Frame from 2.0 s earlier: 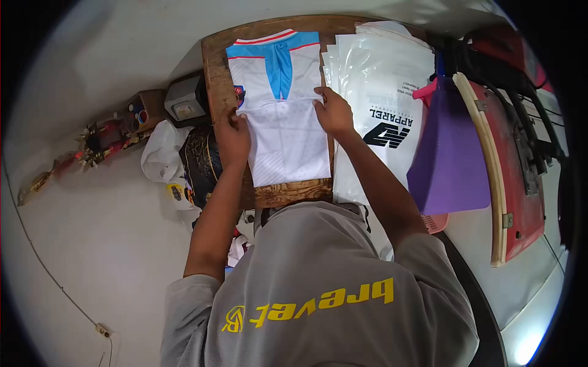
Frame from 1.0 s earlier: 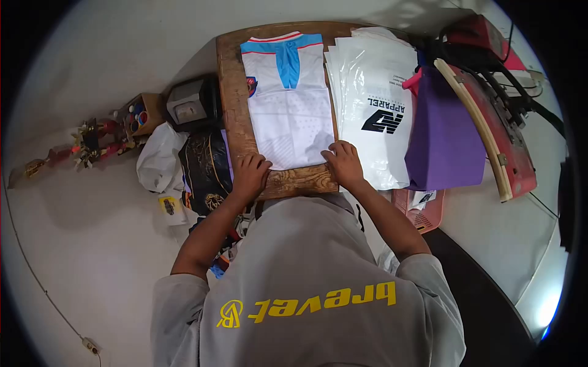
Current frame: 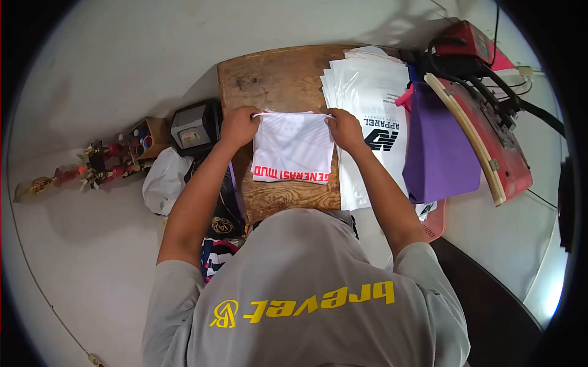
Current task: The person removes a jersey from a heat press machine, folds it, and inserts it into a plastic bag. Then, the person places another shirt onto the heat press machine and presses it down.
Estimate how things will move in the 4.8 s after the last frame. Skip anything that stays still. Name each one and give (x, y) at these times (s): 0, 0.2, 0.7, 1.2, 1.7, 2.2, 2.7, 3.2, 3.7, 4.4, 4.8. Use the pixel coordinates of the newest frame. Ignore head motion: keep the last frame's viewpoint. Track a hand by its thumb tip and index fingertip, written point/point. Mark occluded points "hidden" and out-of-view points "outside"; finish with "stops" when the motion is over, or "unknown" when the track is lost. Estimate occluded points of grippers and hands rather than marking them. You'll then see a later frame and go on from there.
white jersey with blue and red trim: (292, 147) (293, 142) (293, 136) (294, 113) (295, 138) (298, 136) (297, 128) (296, 125) (295, 148) (302, 195) (297, 198)
left hand: (260, 119)/(257, 114) (262, 113)/(262, 108) (264, 113)/(260, 108) (258, 155)/(262, 148) (260, 145)/(252, 135) (260, 109)/(255, 112) (264, 107)/(256, 104) (294, 111)/(287, 94) (293, 133)/(284, 115) (298, 178)/(293, 156) (344, 173)/(339, 158)
right hand: (327, 120)/(326, 112) (322, 114)/(323, 109) (323, 116)/(324, 110) (339, 152)/(335, 145) (326, 137)/(335, 125) (320, 106)/(326, 113) (325, 101)/(329, 102) (300, 114)/(305, 95) (298, 135)/(303, 115) (317, 175)/(324, 155) (379, 182)/(393, 169)

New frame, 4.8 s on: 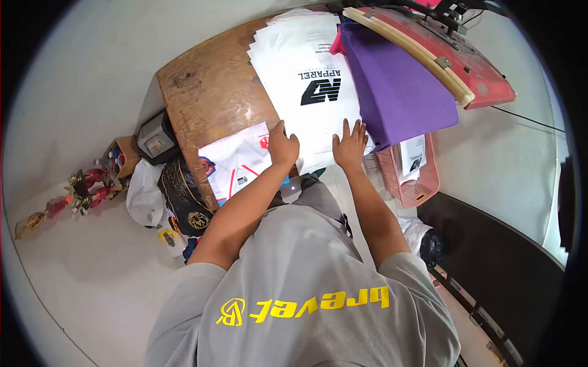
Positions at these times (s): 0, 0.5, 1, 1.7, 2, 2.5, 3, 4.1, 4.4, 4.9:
white jersey with blue and red trim: (239, 163) (239, 163) (239, 163) (249, 184) (251, 182) (265, 201) (268, 192) (269, 187) (274, 186) (275, 181)
white plastic bag with black logo: (317, 89) (310, 82) (235, 96) stops
left hand: (291, 134)/(282, 121) (279, 124)/(265, 107) (199, 138)/(193, 134) (222, 203)/(219, 200) (232, 201)/(227, 199) (256, 213)/(253, 200) (260, 217)/(253, 208) (288, 207)/(278, 183) (234, 167)/(235, 153) (230, 148)/(229, 145)
right hand: (335, 136)/(347, 119) (325, 138)/(331, 118) (285, 138)/(288, 119) (281, 177)/(295, 168) (285, 174)/(296, 168) (296, 189)/(289, 181) (296, 193)/(304, 181) (296, 205)/(290, 193) (306, 202)/(300, 189) (308, 211)/(299, 194)

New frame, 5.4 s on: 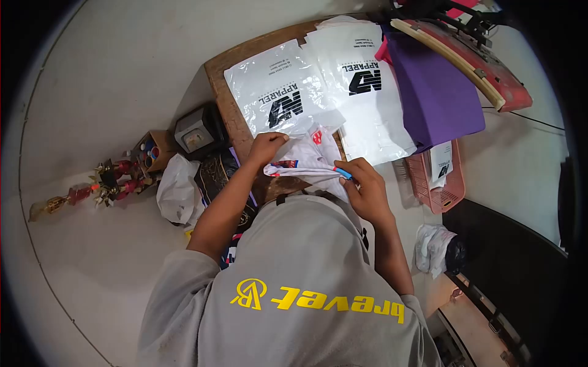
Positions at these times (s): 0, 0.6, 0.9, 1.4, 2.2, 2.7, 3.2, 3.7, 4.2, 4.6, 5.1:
white jersey with blue and red trim: (308, 159) (313, 166) (320, 155) (314, 150) (317, 158) (311, 156) (302, 143) (307, 140) hidden hidden hidden
white plastic bag with black logo: (278, 99) (277, 101) (281, 103) (277, 109) (276, 110) (272, 108) (289, 110) (294, 118) (259, 35) (284, 117) (282, 114)
left hand: (287, 139)/(286, 139) (287, 130)/(286, 130) (288, 144)/(288, 143) (297, 141)/(296, 136) (271, 171)/(272, 173) (271, 167)/(272, 172) (254, 172)/(257, 174) (250, 164)/(255, 161) (165, 84)/(171, 77) (262, 181)/(259, 178) (284, 169)/(274, 154)
right hand: (346, 180)/(339, 165) (346, 184)/(339, 170) (359, 165)/(355, 151) (338, 163)/(331, 150) (353, 144)/(355, 136) (336, 120)/(339, 123) (355, 132)/(354, 136) (354, 124)/(353, 127) (354, 11)/(354, 17) (348, 151)/(347, 150) (324, 153)/(320, 135)

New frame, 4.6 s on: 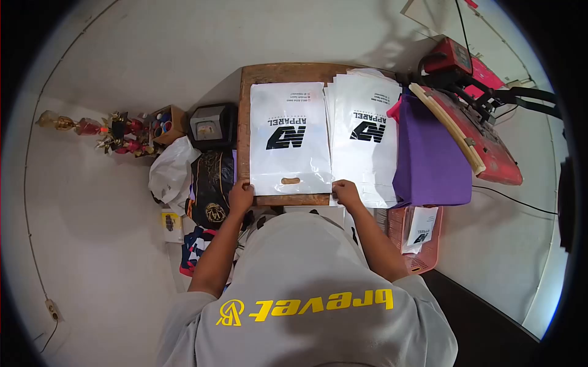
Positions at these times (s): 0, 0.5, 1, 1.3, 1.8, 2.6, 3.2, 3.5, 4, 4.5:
white plastic bag with black logo: (289, 138) (289, 135) (288, 134) (287, 138) (288, 138) (289, 133) (289, 133) (289, 133) (289, 133) (279, 144)
left hand: (249, 185)/(247, 182) (272, 181)/(269, 166) (264, 107)/(258, 96) (250, 85)/(247, 87) (252, 85)/(249, 92) (289, 94)/(285, 80) (284, 117)/(275, 103) (285, 126)/(279, 108) (272, 185)/(278, 169) (255, 207)/(267, 186)
right hand: (333, 186)/(333, 186) (311, 181)/(314, 164) (310, 120)/(314, 105) (326, 86)/(330, 86) (323, 83)/(326, 89) (292, 93)/(293, 80) (294, 118)/(300, 100) (301, 131)/(303, 113) (298, 187)/(304, 169) (308, 207)/(304, 184)

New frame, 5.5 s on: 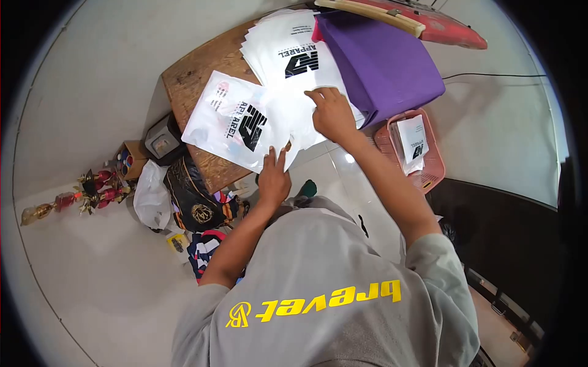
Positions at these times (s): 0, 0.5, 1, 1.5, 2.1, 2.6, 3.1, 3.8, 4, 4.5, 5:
white plastic bag with black logo: (246, 124) (257, 123) (260, 126) (260, 128) (259, 129) (277, 138) (347, 163) (393, 192) (397, 192) (411, 177) (425, 158)
left hand: (284, 171)/(282, 149) (307, 162)/(297, 142) (245, 134)/(243, 120) (204, 115)/(199, 115) (202, 121)/(199, 123) (218, 134)/(213, 133) (313, 145)/(309, 140) (402, 151)/(399, 146) (407, 151)/(405, 147) (431, 136)/(429, 133) (445, 122)/(442, 118)
right hand: (319, 109)/(308, 94) (300, 135)/(303, 138) (300, 132)/(310, 138) (304, 132)/(308, 134) (304, 130)/(308, 132) (329, 144)/(333, 144) (404, 193)/(406, 195) (426, 233)/(426, 236) (430, 232)/(430, 235) (447, 212)/(447, 214) (464, 191)/(465, 193)

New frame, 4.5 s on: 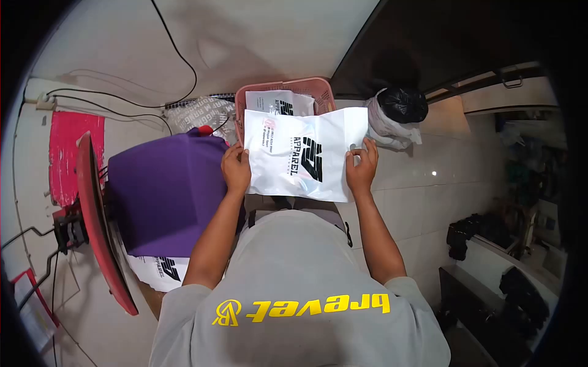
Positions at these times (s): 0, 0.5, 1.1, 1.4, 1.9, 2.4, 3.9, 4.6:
white plastic bag with black logo: (301, 156) (290, 121) (271, 109) (271, 109) (271, 109) (271, 109) hidden hidden
light blue shirt: hidden hidden hidden hidden hidden outside (313, 360) (314, 352)
maroon and white garment: hidden hidden hidden hidden hidden outside outside (306, 345)
left hand: (246, 152)/(243, 150) (236, 109)/(233, 109) (244, 102)/(230, 95) (226, 111)/(200, 100) (195, 274)/(167, 289) (240, 350)/(230, 365) (315, 348)/(322, 343) (316, 345)/(322, 342)
right hand: (349, 154)/(353, 154) (338, 101)/(342, 100) (316, 91)/(313, 83) (267, 74)/(262, 63) (197, 200)/(175, 186) (216, 334)/(198, 338) (290, 359)/(288, 362) (300, 343)/(299, 342)

